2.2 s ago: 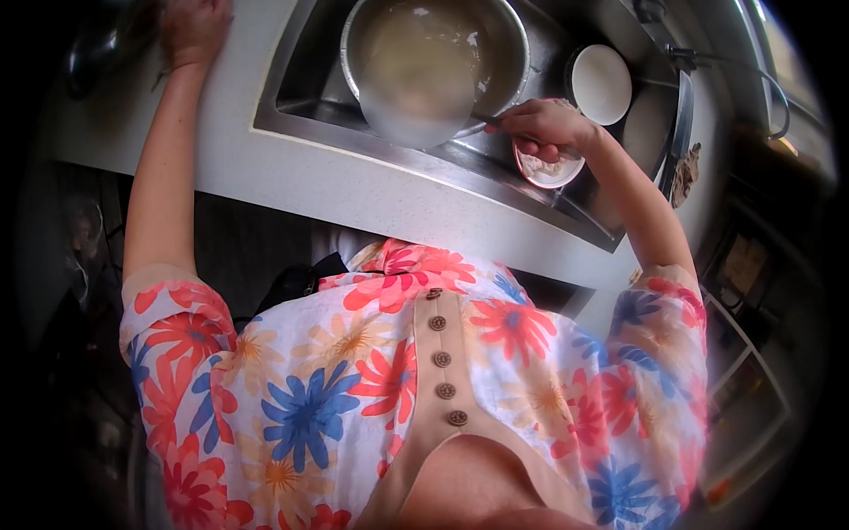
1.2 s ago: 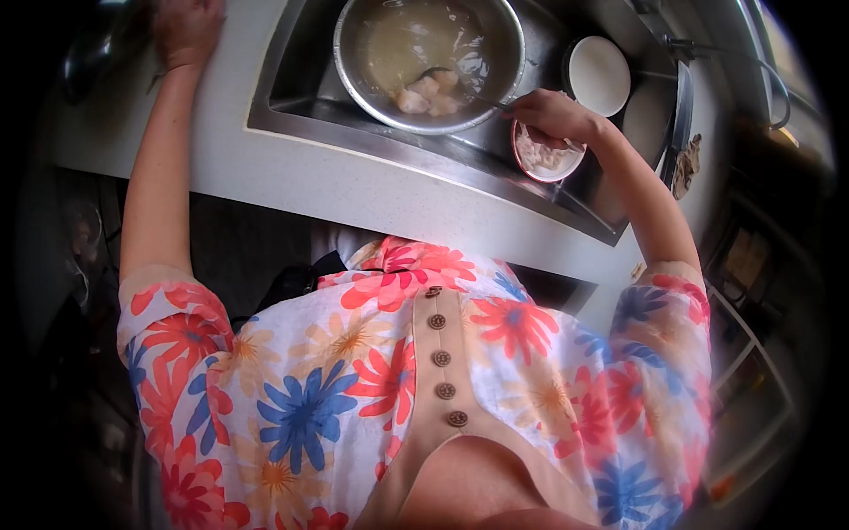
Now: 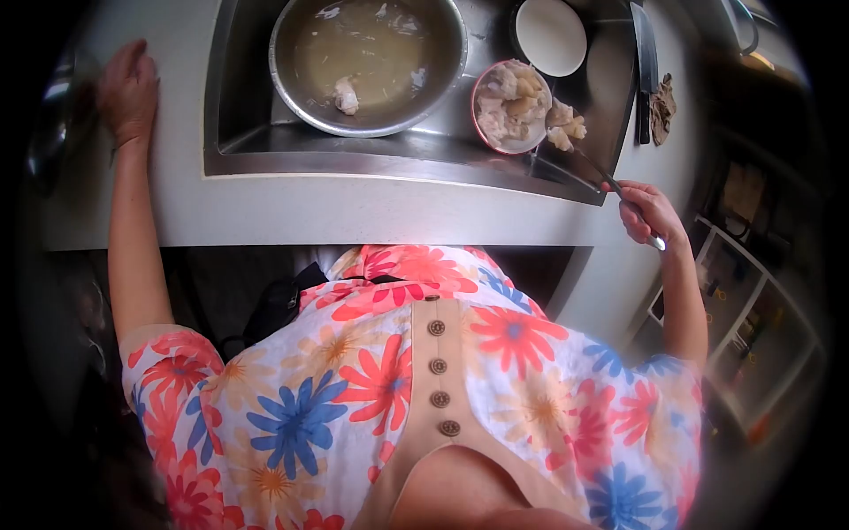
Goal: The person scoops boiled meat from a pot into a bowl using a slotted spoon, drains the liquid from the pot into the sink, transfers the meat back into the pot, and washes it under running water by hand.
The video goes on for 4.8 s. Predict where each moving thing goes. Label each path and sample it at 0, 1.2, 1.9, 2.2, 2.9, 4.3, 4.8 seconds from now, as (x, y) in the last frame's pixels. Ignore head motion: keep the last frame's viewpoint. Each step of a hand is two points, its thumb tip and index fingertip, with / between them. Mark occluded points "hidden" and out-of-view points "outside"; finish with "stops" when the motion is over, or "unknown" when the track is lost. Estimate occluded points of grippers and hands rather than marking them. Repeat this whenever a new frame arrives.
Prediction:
metal slotted spoon: (604, 176) (593, 141) (613, 157) (618, 150) (433, 34) (424, 104) (513, 91)
left hand: (139, 56)/(143, 40) (180, 39)/(183, 22) (180, 46)/(185, 27) (180, 48)/(185, 29) (183, 45)/(188, 26) (154, 67)/(158, 52) (158, 69)/(161, 56)
right hand: (625, 191)/(607, 189) (594, 145)/(593, 144) (628, 151)/(618, 151) (634, 145)/(625, 146) (451, 59)/(443, 50) (456, 98)/(442, 101) (551, 109)/(537, 97)

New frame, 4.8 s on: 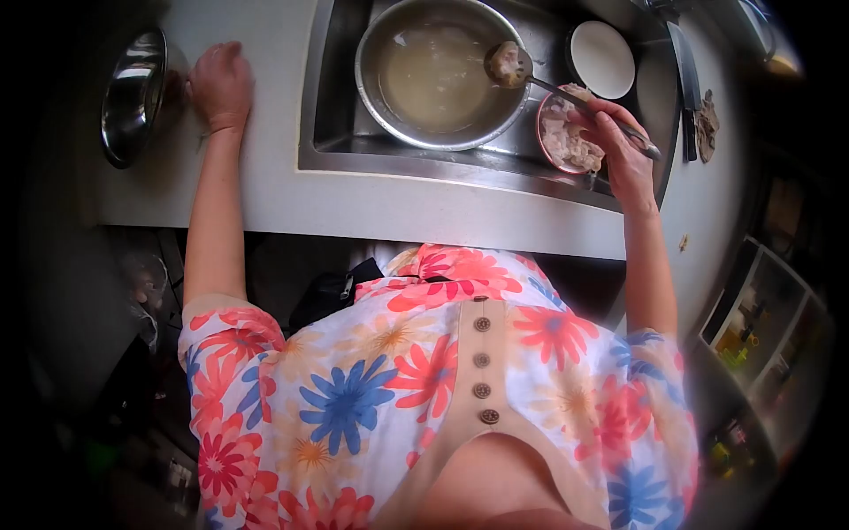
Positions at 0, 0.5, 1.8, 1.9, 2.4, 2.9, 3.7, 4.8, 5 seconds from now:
metal slotted spoon: (568, 97) (611, 142) (631, 146) (634, 149) (630, 145) (625, 142) (614, 128) (658, 153) (656, 169)
large steel pot: (442, 73) (457, 69) (435, 24) (441, 18) (481, 8) (468, 3) (478, 1) (463, 21) (463, 21)
left hand: (236, 57)/(238, 46) (388, 50)/(384, 17) outside outside outside outside outside (482, 82)/(487, 72) (514, 106)/(507, 85)
right hand: (602, 113)/(589, 103) (644, 164)/(632, 152) (656, 171)/(646, 156) (658, 172)/(647, 158) unknown

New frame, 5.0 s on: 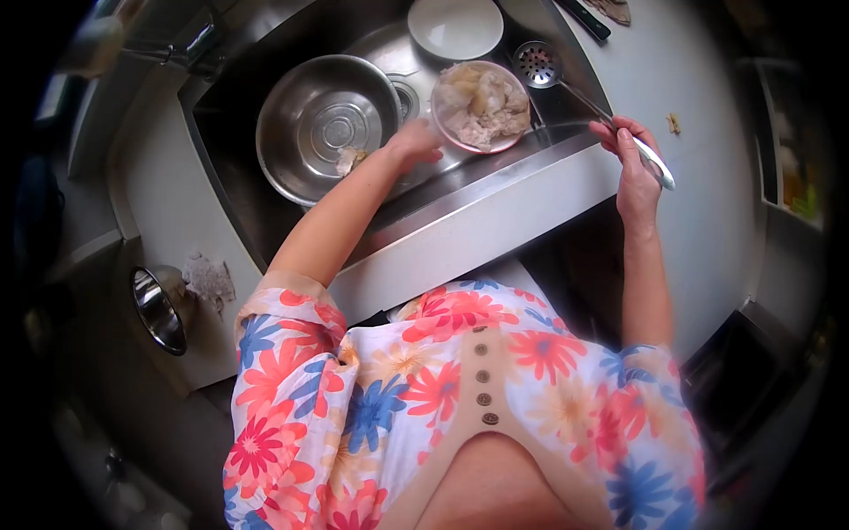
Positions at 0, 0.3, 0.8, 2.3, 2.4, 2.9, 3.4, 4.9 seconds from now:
metal slotted spoon: (590, 106) (590, 108) (544, 85) (357, 133) (375, 131) (319, 110) (334, 157) (356, 91)
red-rimmed white bowl: (480, 107) (477, 110) (472, 114) (293, 154) (290, 157) (266, 149) (276, 146) (225, 151)
boiled meat pieces: (482, 105) (477, 107) (473, 112) (303, 152) (303, 154) (291, 149) (304, 150) (342, 141)
left hand: (442, 143)/(431, 124) (451, 147)/(445, 122) (448, 147)/(447, 126) (273, 177)/(260, 157) (269, 182)/(254, 161) (255, 170)/(240, 152) (258, 160)/(247, 143) (217, 171)/(209, 151)
right hand: (625, 127)/(613, 119) (613, 128)/(603, 120) (559, 107)/(553, 95) (389, 168)/(373, 163) (403, 161)/(387, 156) (359, 137)/(335, 137) (385, 193)/(369, 189) (416, 130)/(379, 135)

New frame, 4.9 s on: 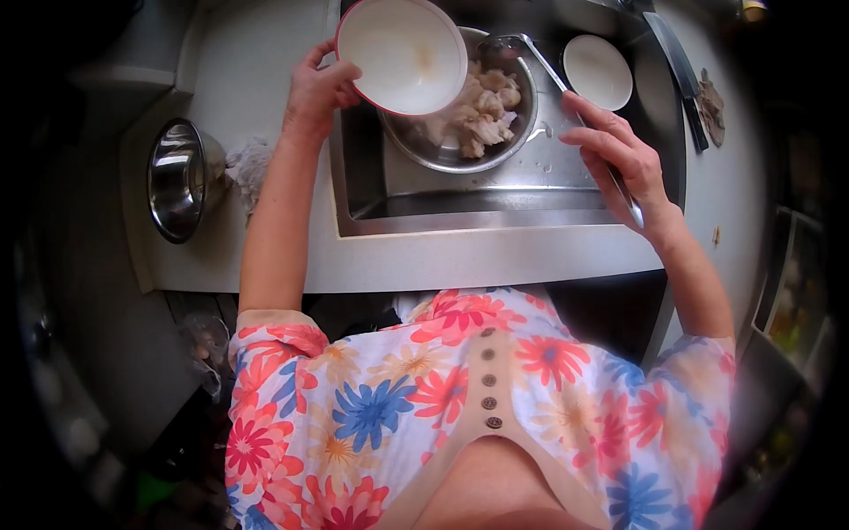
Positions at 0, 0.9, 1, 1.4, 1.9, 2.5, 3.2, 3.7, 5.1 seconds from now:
metal slotted spoon: (564, 93) (527, 156) (528, 159) (573, 129) (652, 169) (664, 181) (624, 171) stops
red-rimmed white bowl: (401, 54) (443, 77) (436, 75) (415, 65) (529, 96) (581, 144) (583, 152) stops
boiled meat pieces: (475, 111) (475, 111) (475, 111) (475, 111) (475, 111) (475, 111) (475, 111) (475, 111) (452, 83)
left hand: (355, 68)/(347, 46) (399, 80)/(390, 55) (392, 82)/(380, 56) (372, 73)/(357, 50) (517, 80)/(499, 39) (561, 137)/(551, 118) (491, 17)/outside outside (469, 97)/(465, 75)
right hand: (586, 149)/(567, 137) (565, 217)/(543, 206) (567, 221)/(545, 209) (584, 171)/(573, 162) (657, 196)/(650, 182) (671, 208)/(667, 191) (625, 196)/(621, 186) (622, 192)/(620, 182) (624, 189)/(622, 179)

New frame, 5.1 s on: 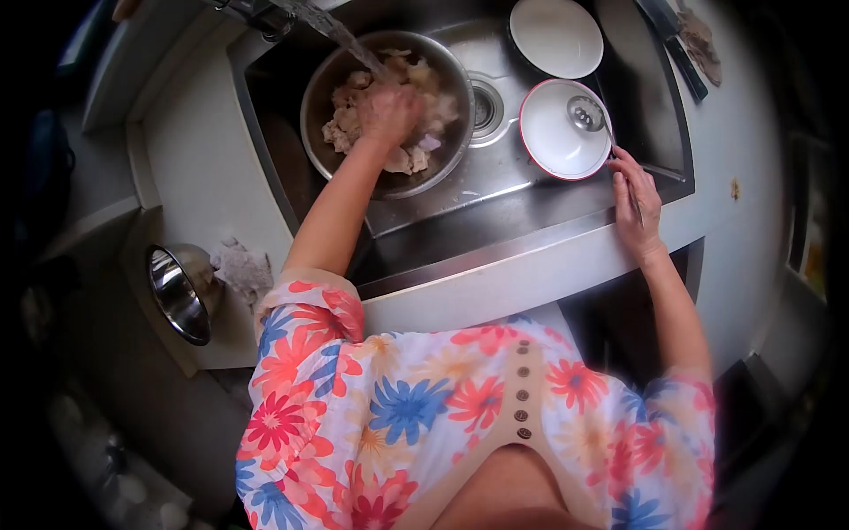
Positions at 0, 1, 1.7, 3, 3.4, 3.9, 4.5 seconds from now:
metal slotted spoon: (614, 148) (613, 148) (602, 65) (568, 69) stops
large steel pot: (387, 115) (387, 115) (387, 115) (420, 114) (418, 127) (417, 128) (413, 123)
boiled meat pieces: (389, 114) (425, 107) (415, 106) (422, 114) (424, 126) (430, 126) (415, 121)
left hand: (422, 110)/(410, 86) (405, 125)/(403, 98) (438, 122)/(435, 94) (459, 117)/(452, 98) (429, 115)/(416, 83) (428, 104)/(423, 77) (436, 118)/(444, 98)
right hand: (619, 174)/(615, 162) (618, 175)/(615, 165) (637, 65)/(627, 60) (497, 114)/(500, 116) (496, 119)/(499, 123) stops

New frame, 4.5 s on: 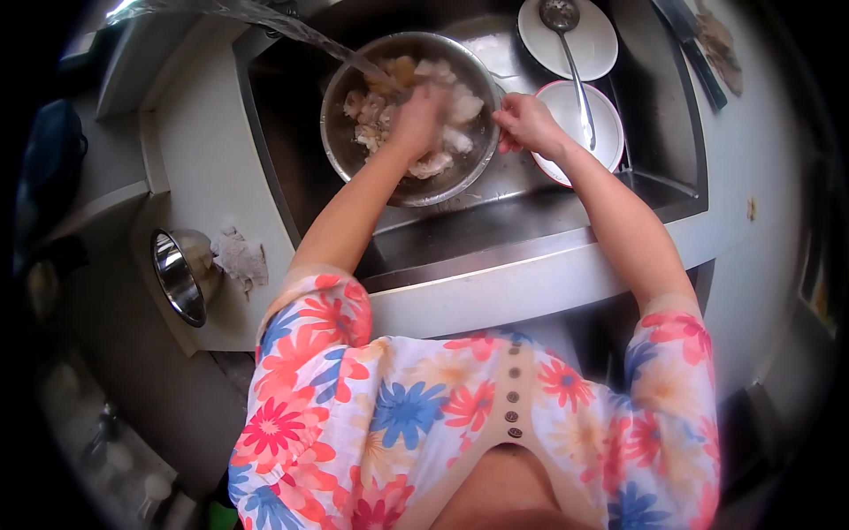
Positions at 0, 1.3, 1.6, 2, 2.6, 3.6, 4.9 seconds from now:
boiled meat pieces: (414, 118) (411, 131) (408, 123) (398, 124) (412, 141) (408, 123) (407, 124)
left hand: (437, 115)/(446, 95) (405, 97)/(396, 84) (405, 161)/(390, 115) (394, 162)/(381, 109) (355, 72)/(358, 50) (378, 114)/(379, 108) (401, 148)/(393, 132)
right hand: (494, 115)/(502, 122) (424, 107)/(416, 89) (444, 138)/(417, 109) (426, 145)/(409, 112) (423, 133)/(396, 110) (401, 119)/(415, 106) (424, 148)/(411, 114)

